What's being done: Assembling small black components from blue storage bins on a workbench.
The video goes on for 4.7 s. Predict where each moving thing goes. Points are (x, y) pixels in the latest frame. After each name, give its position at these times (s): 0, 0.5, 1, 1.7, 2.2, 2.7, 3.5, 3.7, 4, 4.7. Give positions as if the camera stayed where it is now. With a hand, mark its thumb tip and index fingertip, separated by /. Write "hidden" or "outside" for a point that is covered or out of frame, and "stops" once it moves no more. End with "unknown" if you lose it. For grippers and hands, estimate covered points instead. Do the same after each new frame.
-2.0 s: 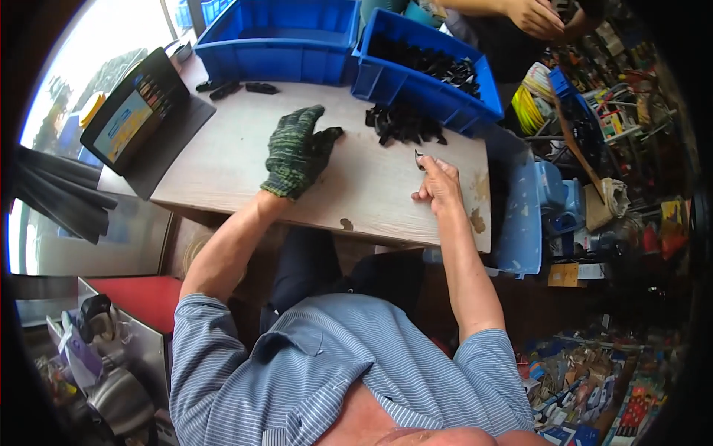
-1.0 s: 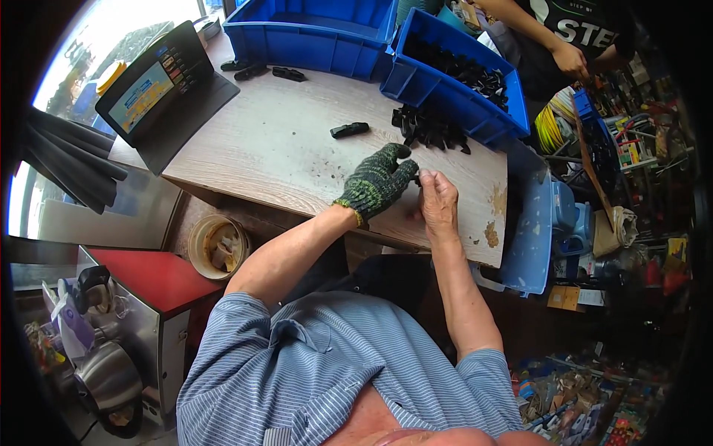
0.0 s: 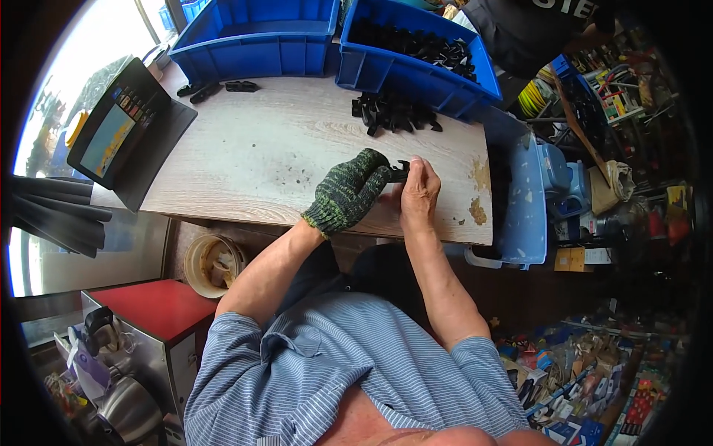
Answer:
black plastic clamp body: (394, 175) (395, 176) (395, 177) (420, 175) hidden hidden hidden hidden hidden hidden
small black spring clip: (404, 165) (403, 167) (401, 170) (430, 173) hidden hidden hidden hidden hidden hidden
left hand: (381, 174)/(384, 167) (402, 175)/(403, 161) (381, 168)/(385, 158) (399, 166)/(399, 152) (401, 183)/(401, 163) (403, 183)/(406, 164) (397, 184)/(399, 164) (397, 187)/(400, 167) (429, 155)/(437, 146) (209, 64)/(227, 62)
right hand: (416, 156)/(405, 172) (419, 161)/(416, 178) (413, 160)/(409, 181) (443, 164)/(436, 177) (471, 168)/(465, 172) (414, 122)/(410, 128) (415, 153)/(408, 157) (414, 156)/(407, 157) (418, 160)/(411, 163) (425, 161)/(415, 160)

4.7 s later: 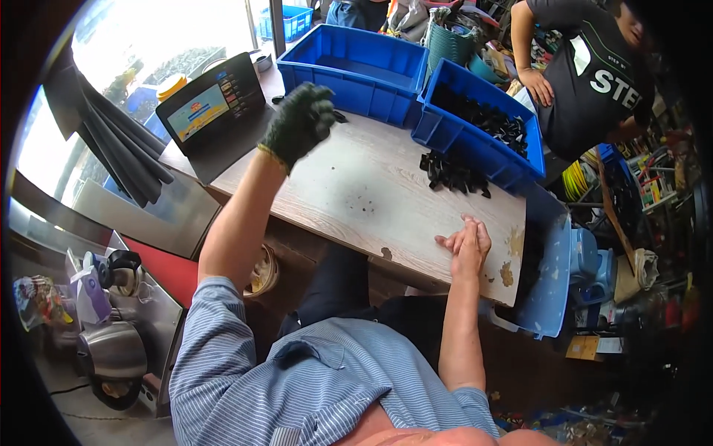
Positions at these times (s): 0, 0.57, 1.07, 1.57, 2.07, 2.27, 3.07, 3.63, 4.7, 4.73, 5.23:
black plastic clamp body: (338, 116) (338, 116) (333, 115) (359, 138) (378, 146) (380, 148) (409, 192) (407, 193) (393, 193) (393, 193) (403, 191)
black plastic clamp body: (278, 100) hidden hidden hidden (323, 128) stops
small black spring clip: hidden hidden hidden hidden hidden hidden (486, 189) (484, 193) (434, 220) (433, 221) (441, 224)
left hand: (313, 85)/(328, 89) (310, 115)/(303, 103) (339, 129)/(338, 112) (355, 142)/(345, 135) (374, 150)/(368, 145) (379, 152)/(368, 149) (404, 194)/(405, 188) (401, 196)/(402, 193) (422, 227)/(429, 219) (424, 227)/(430, 220) (397, 199)/(405, 187)
right hand: (469, 218)/(461, 216) (469, 218)/(462, 217) (470, 219)/(462, 217) (464, 216)/(458, 215) (462, 217)/(455, 217) (462, 217)/(456, 216) (473, 211)/(469, 215) (476, 193)/(484, 189) (429, 219)/(427, 229) (431, 219)/(429, 230) (451, 216)/(442, 232)

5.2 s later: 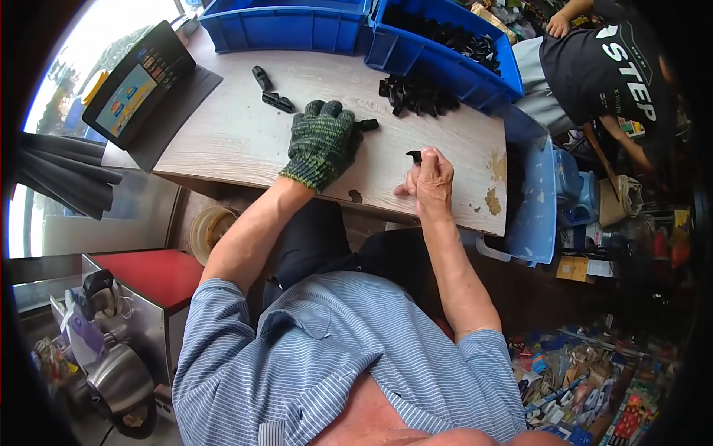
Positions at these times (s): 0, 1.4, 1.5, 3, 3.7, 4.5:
black plastic clamp body: (365, 125) (425, 161) (421, 160) (437, 156) (394, 113) (394, 113)
small black spring clip: (414, 156) (430, 157) (426, 155) (445, 158) hidden hidden
small black spring clip: hidden hidden hidden hidden (433, 121) (437, 156)
left hand: (360, 135)/(367, 120) (414, 154)/(416, 142) (411, 155)/(415, 142) (403, 127)/(402, 118) (429, 125)/(422, 110) (400, 146)/(393, 119)
right hand: (425, 145)/(416, 164) (435, 153)/(429, 169) (431, 151)/(425, 167) (453, 150)/(443, 165) (485, 147)/(474, 152) (449, 148)/(434, 161)

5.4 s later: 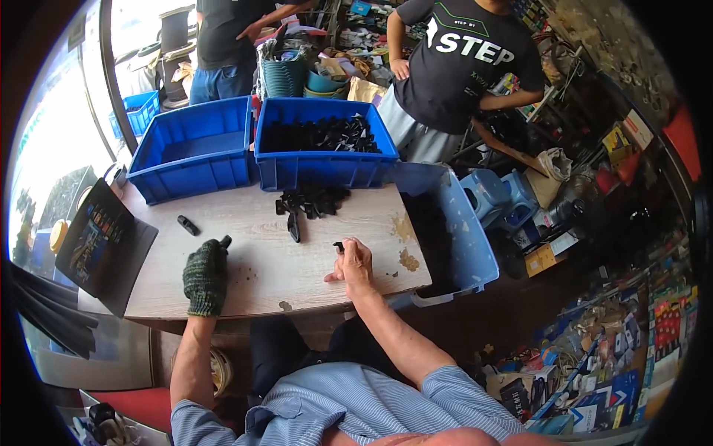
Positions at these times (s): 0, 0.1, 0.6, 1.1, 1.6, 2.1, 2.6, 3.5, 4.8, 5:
black plastic clamp body: (224, 243) (243, 248) (335, 251) (345, 250) (354, 248) (433, 231) hidden hidden hidden hidden
small black spring clip: (339, 246) (338, 246) (343, 243) (353, 244) (362, 244) hidden hidden hidden hidden hidden
small black spring clip: hidden hidden hidden hidden hidden hidden hidden (313, 235) (345, 248) (344, 247)
left hand: (221, 251)/(218, 250) (241, 254)/(239, 252) (327, 247)/(331, 245) (352, 265)/(349, 242) (296, 227)/(299, 218) (394, 201)/(388, 193) (280, 202)/(283, 198) (308, 224)/(310, 227) (190, 224)/(194, 209) (196, 223)/(202, 212)
right hand: (346, 236)/(339, 250) (346, 235)/(338, 251) (355, 232)/(347, 245) (356, 237)/(355, 252) (367, 232)/(366, 251) (454, 223)/(444, 230) (447, 231)/(439, 238) (344, 236)/(344, 237) (347, 235)/(344, 248) (348, 235)/(343, 247)

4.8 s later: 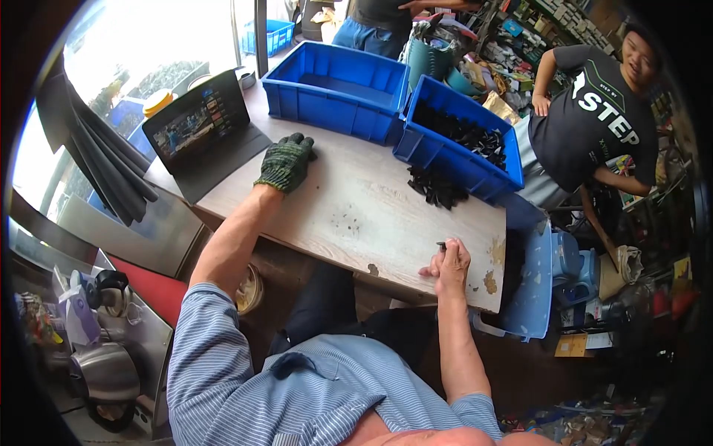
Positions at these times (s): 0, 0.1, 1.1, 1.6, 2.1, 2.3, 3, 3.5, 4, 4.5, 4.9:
black plastic clamp body: (310, 155) (321, 153) (437, 247) (470, 250) (500, 252) hidden hidden hidden hidden hidden hidden
small black spring clip: (442, 246) (442, 245) (442, 246) (475, 251) (506, 255) hidden hidden hidden hidden hidden hidden
left hand: (305, 155)/(314, 143) (311, 157)/(320, 150) (424, 245)/(426, 238) (442, 249)/(445, 235) (414, 225)/(418, 218) (417, 238)/(421, 227) (416, 248)/(421, 231) stops
right hand: (450, 236)/(442, 247) (451, 236)/(441, 245) (452, 240)/(441, 246) (452, 246)/(446, 256) (515, 255)/(504, 254) (524, 262)/(512, 262) (496, 260)/(488, 262) stops

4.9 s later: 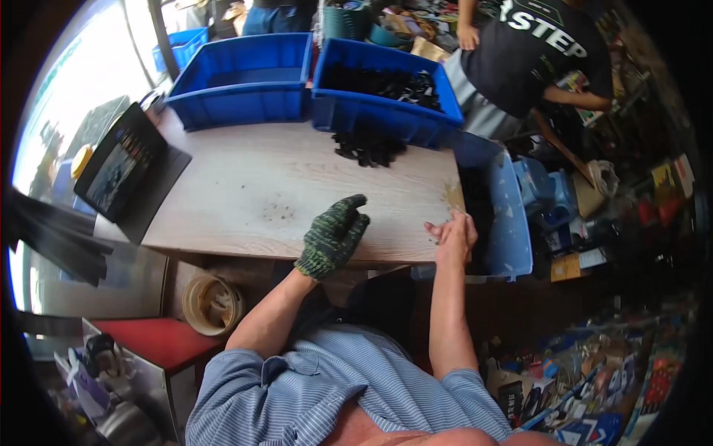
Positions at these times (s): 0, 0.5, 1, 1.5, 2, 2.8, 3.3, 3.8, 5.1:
left hand: (362, 221)/(362, 200) (369, 219)/(366, 197) (359, 220)/(360, 200) (346, 216)/(349, 197) (361, 218)/(364, 201) (420, 287)/(449, 225) (369, 289)/(382, 225) (345, 300)/(356, 239) (288, 215)/(267, 177)

